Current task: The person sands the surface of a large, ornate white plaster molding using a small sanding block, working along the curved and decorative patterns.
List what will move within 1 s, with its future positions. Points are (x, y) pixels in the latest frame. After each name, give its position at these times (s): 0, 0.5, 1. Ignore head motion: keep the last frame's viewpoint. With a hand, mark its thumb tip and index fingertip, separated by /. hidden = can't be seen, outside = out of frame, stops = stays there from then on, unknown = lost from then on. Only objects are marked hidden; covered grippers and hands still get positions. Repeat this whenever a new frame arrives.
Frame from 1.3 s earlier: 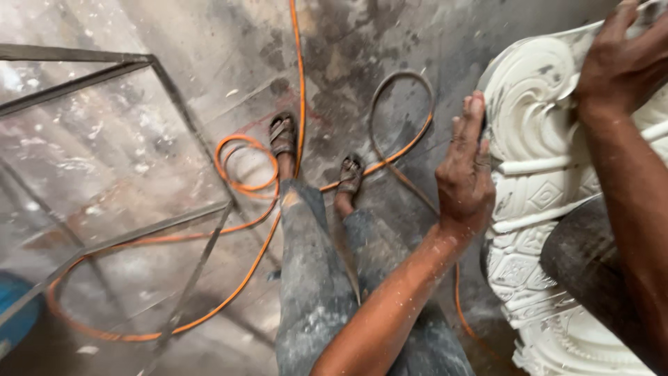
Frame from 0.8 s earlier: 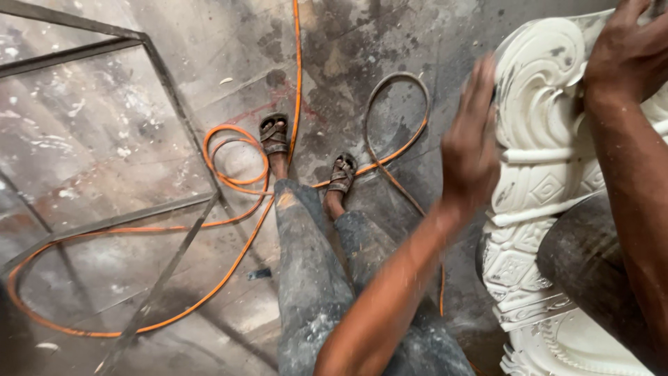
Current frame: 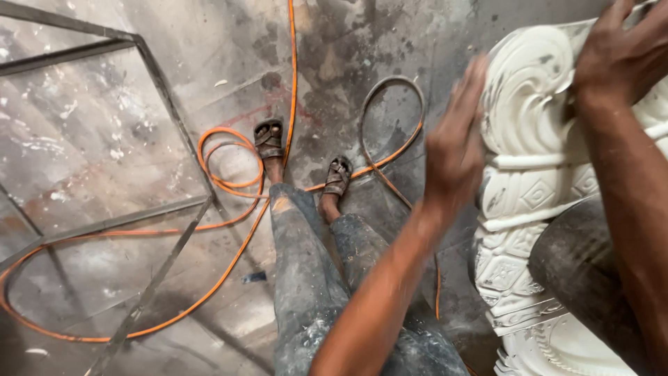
left hand: (484, 99)/(488, 61) (468, 108)/(472, 66) (454, 122)/(464, 82)
right hand: (629, 9)/(643, 3) (628, 9)/outside (619, 12)/(623, 16)

